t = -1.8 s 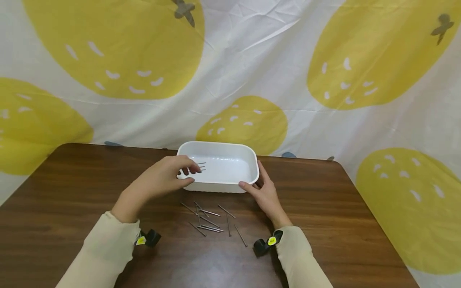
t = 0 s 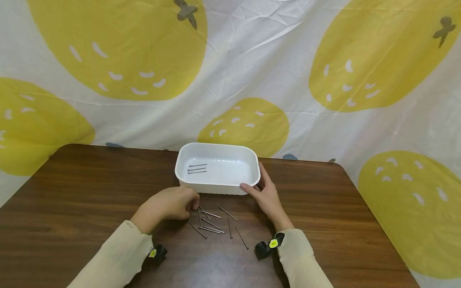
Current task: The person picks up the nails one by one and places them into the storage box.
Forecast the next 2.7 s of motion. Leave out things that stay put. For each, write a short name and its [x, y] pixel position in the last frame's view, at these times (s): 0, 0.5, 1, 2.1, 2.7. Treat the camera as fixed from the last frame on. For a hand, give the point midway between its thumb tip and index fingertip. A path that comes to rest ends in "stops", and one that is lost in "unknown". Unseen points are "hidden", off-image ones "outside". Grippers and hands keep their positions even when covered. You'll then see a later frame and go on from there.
steel nail: [193, 213] [193, 213] [193, 212] [200, 189] [203, 169]
left hand: [193, 207] [192, 209] [192, 209] [204, 185] [212, 166]

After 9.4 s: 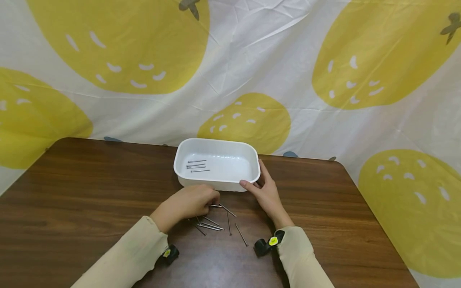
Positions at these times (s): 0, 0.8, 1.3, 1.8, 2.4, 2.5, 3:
left hand: [213, 203] [214, 200] [218, 198] [223, 198] [225, 200] [226, 199] [228, 195]

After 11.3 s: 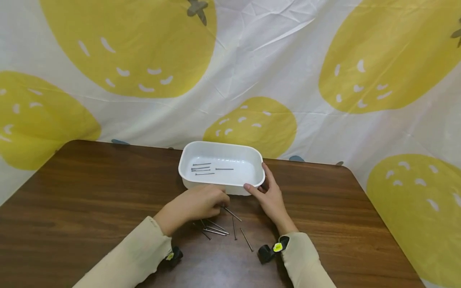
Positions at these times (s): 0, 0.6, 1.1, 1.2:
steel nail: [220, 206] [222, 194] [223, 178] [224, 174]
left hand: [224, 205] [226, 193] [227, 177] [228, 174]

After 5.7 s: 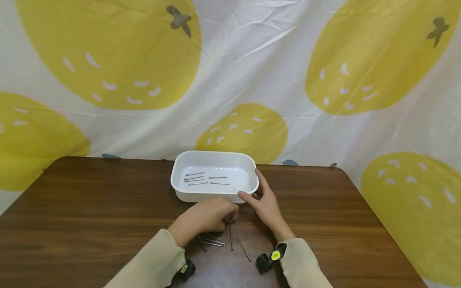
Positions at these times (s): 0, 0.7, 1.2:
steel nail: [228, 222] [230, 209] [231, 192]
left hand: [229, 217] [230, 203] [231, 186]

